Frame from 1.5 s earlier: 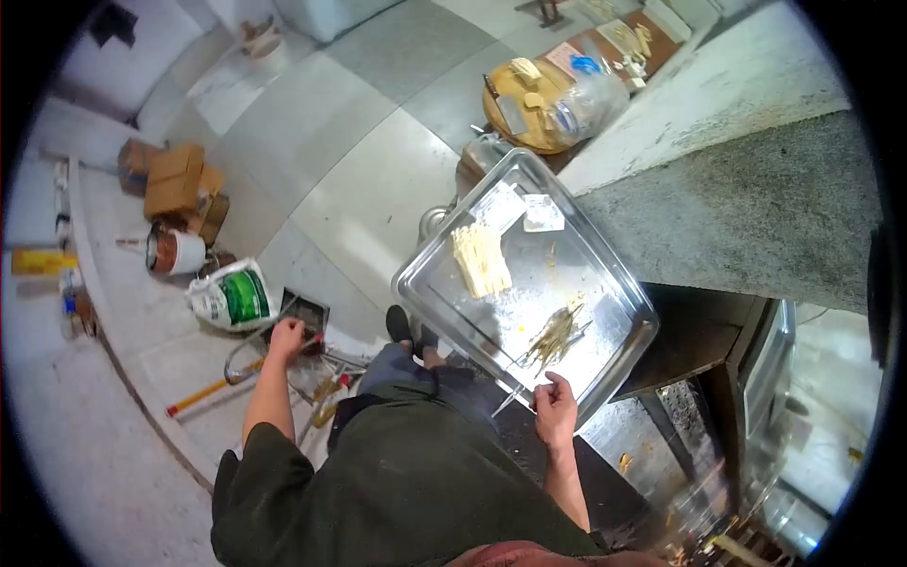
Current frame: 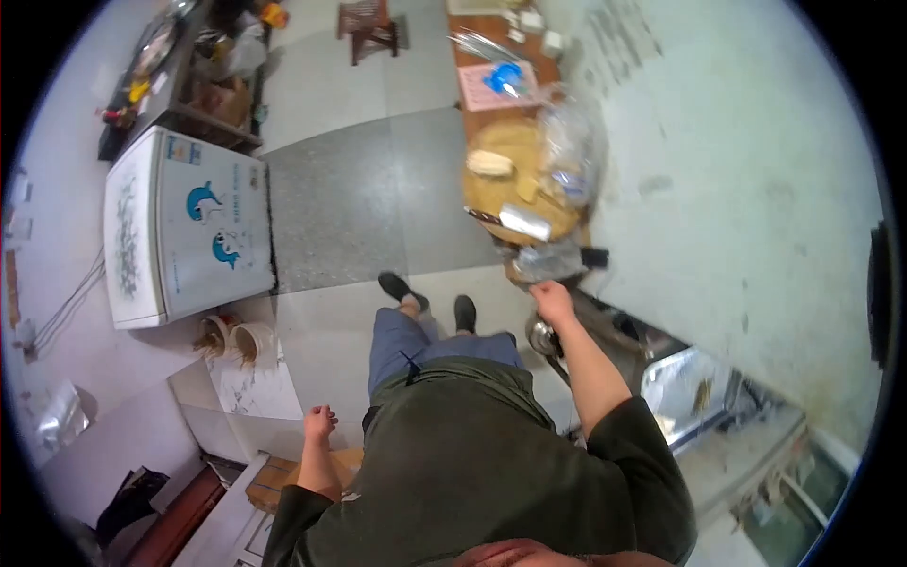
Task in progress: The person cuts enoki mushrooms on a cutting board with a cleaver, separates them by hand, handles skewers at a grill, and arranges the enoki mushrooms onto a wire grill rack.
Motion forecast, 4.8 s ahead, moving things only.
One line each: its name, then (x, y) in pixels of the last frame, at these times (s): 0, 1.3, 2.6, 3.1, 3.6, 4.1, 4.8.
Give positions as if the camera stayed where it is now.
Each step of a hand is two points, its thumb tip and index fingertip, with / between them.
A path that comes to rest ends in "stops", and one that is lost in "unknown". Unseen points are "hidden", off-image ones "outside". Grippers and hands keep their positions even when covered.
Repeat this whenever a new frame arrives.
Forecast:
left hand: (327, 404)/(329, 407) (254, 161)/(255, 167) (347, 343)/(345, 350) (351, 351)/(350, 358) (361, 351)/(360, 358) (367, 349)/(366, 357) (375, 344)/(373, 351)
right hand: (533, 288)/(537, 290) (480, 264)/(498, 276) (606, 260)/(609, 256) (598, 260)/(600, 259) (600, 261)/(601, 258) (602, 264)/(604, 264) (605, 270)/(607, 266)

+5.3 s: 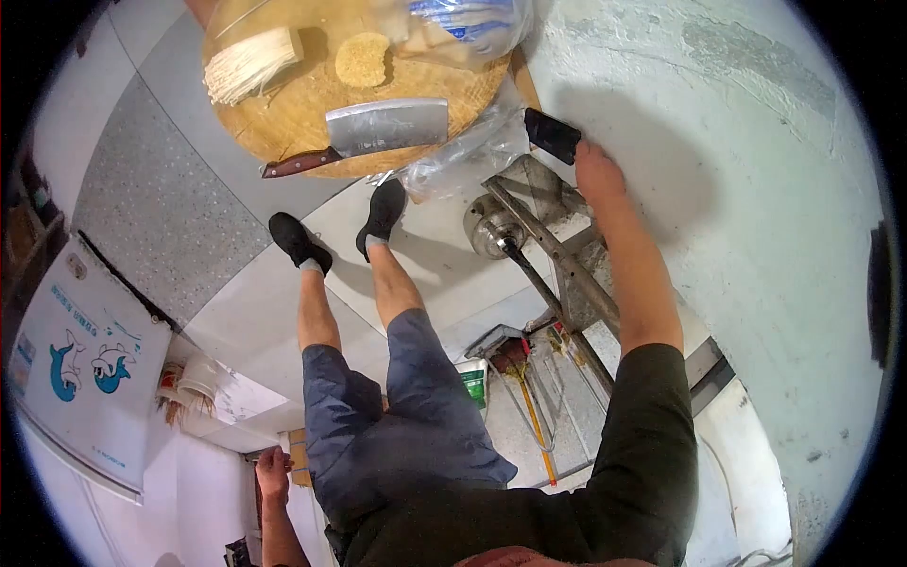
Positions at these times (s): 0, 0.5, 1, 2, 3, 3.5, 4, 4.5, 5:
right hand: (585, 161)/(586, 149) (567, 152)/(579, 147) (570, 131)/(576, 136) unknown

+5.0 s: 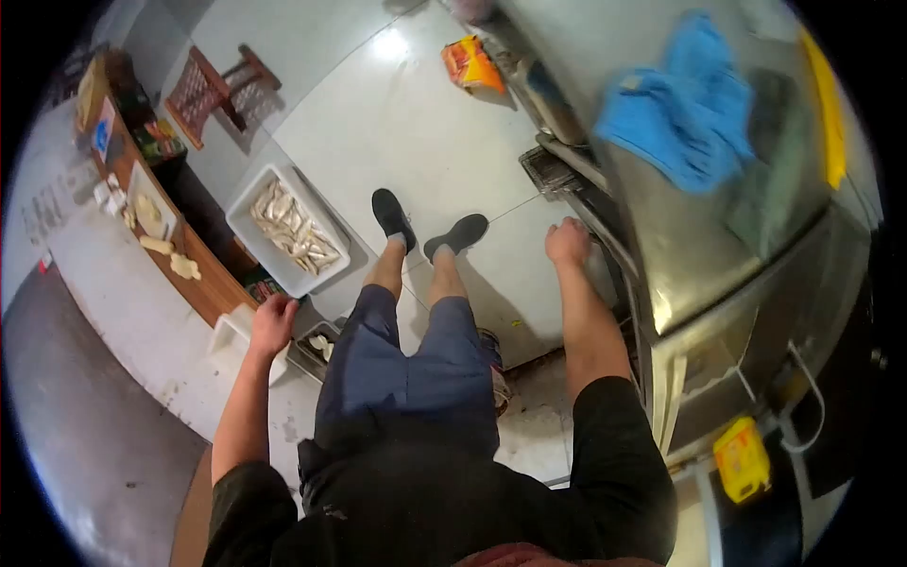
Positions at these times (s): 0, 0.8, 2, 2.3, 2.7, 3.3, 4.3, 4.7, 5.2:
hinged wire grill rack: (547, 170) (544, 166) (96, 143) hidden hidden hidden hidden hidden hidden
left hand: (293, 303)/(288, 306) (328, 347)/(329, 353) (88, 186)/(110, 157) (65, 118)/(85, 111) unknown
right hand: (556, 228)/(565, 226) (594, 179)/(601, 171) (95, 212)/(113, 175) unknown

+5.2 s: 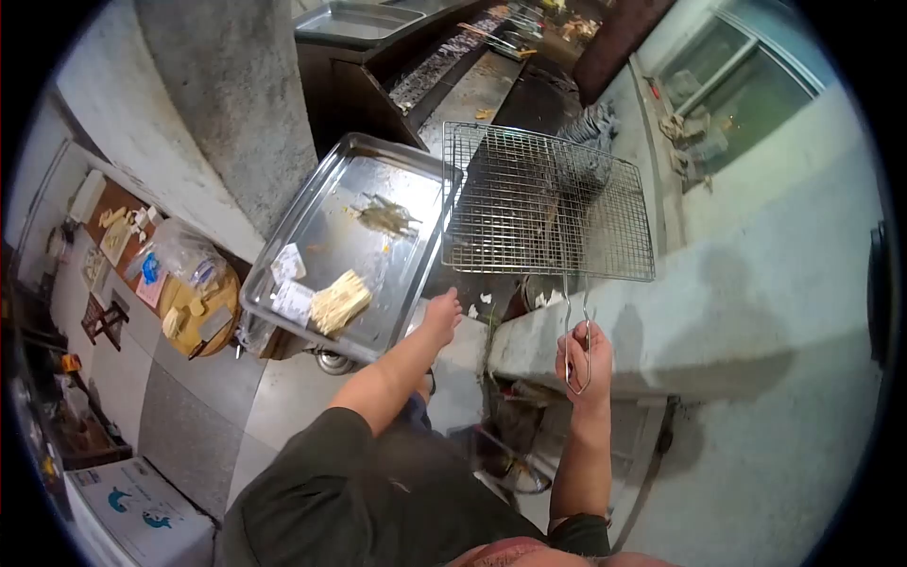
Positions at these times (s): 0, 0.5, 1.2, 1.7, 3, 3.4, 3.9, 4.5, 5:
hinged wire grill rack: (546, 206) (505, 119) (380, 213) (368, 227) (368, 227) (368, 227) (368, 227) (369, 220) (366, 219)
bunch of food skewers: (385, 217) (384, 211) (336, 221) (417, 135) (434, 63) stops
bunch of enoki mushrooms: (340, 302) (340, 302) (340, 302) (340, 302) (340, 302) (340, 302) (346, 298) (349, 300) (328, 287)
white paper receipt: (293, 302) (293, 302) (293, 302) (293, 302) (293, 302) (293, 302) (293, 302) (293, 302) (319, 275)
left hand: (452, 287)/(457, 296) (436, 225)/(446, 226) (406, 266)/(420, 268) (472, 187)/(482, 191) (499, 174)/(494, 182) (476, 201)/(472, 207) (360, 294)/(339, 266) (360, 294)/(340, 278) (320, 271)/(309, 268)
right hand: (569, 337)/(575, 338) (545, 181)/(555, 180) (441, 227)/(453, 226) (468, 164)/(461, 173) (459, 73)/(456, 78) (467, 55)/(467, 51) (468, 210)/(452, 202) (476, 221)/(468, 224) (470, 219)/(465, 218)

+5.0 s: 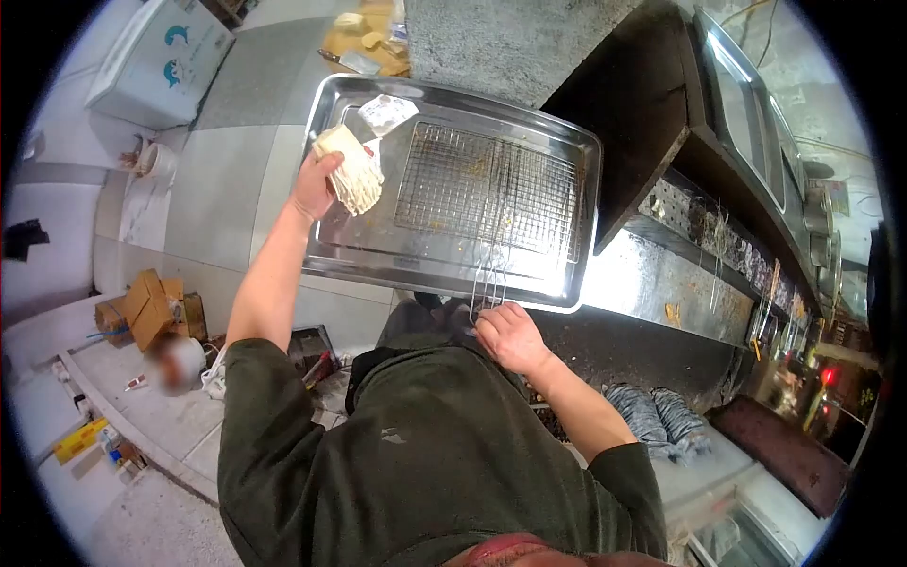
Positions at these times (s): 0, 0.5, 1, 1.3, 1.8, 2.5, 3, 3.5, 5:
hinged wire grill rack: (486, 191) (487, 190) (496, 181) (500, 168) stops
bunch of enoki mushrooms: (350, 170) (331, 158) (324, 203) (400, 236) (463, 244) (465, 248) (515, 253) (518, 242) (512, 249)
white paper receipt: (370, 155) (343, 193) stops
left hand: (339, 155)/(356, 140) (313, 129)/(348, 133) (290, 179)/(338, 171) (390, 211)/(415, 208) (475, 220)/(471, 209) (488, 239)/(469, 216) (506, 228)/(504, 227) (499, 216)/(501, 224) (504, 240)/(501, 239)
right hand: (484, 334)/(483, 328) (480, 331)/(482, 323) (585, 107)/(585, 106) (595, 19)/(603, 12) (574, 258)/(560, 232) (667, 351)/(691, 309) (522, 244)/(523, 229) (530, 230)/(531, 221) (521, 242)/(533, 231)

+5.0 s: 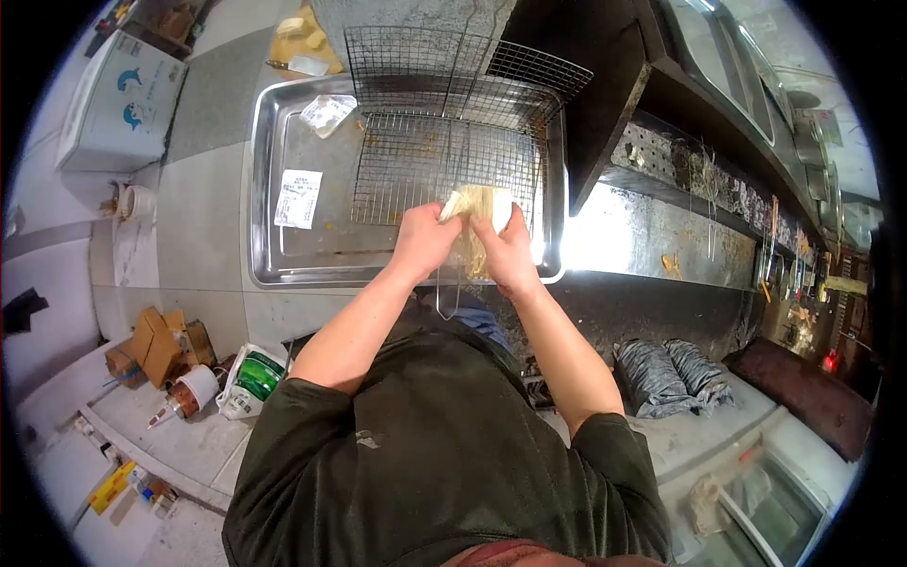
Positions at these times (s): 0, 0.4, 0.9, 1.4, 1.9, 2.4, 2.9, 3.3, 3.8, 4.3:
bunch of enoki mushrooms: (475, 227) (475, 228) (476, 224) (478, 222) (475, 223) (473, 218) (475, 219) (470, 218) (469, 218) (461, 208)
left hand: (461, 220)/(459, 219) (455, 209)/(458, 209) (456, 210)/(460, 209) (467, 223)/(466, 211) (462, 213)/(466, 203) (460, 211)/(462, 197) (470, 217)/(471, 200) (455, 211)/(457, 198) (466, 212)/(468, 196) (459, 206)/(459, 190)
right hand: (478, 220)/(491, 204) (492, 215)/(492, 203) (485, 217)/(490, 201) (483, 214)/(487, 199) (498, 207)/(495, 200) (490, 209)/(492, 198) (483, 207)/(484, 197) (492, 205)/(491, 196) (479, 206)/(481, 195) (474, 195)/(474, 190)

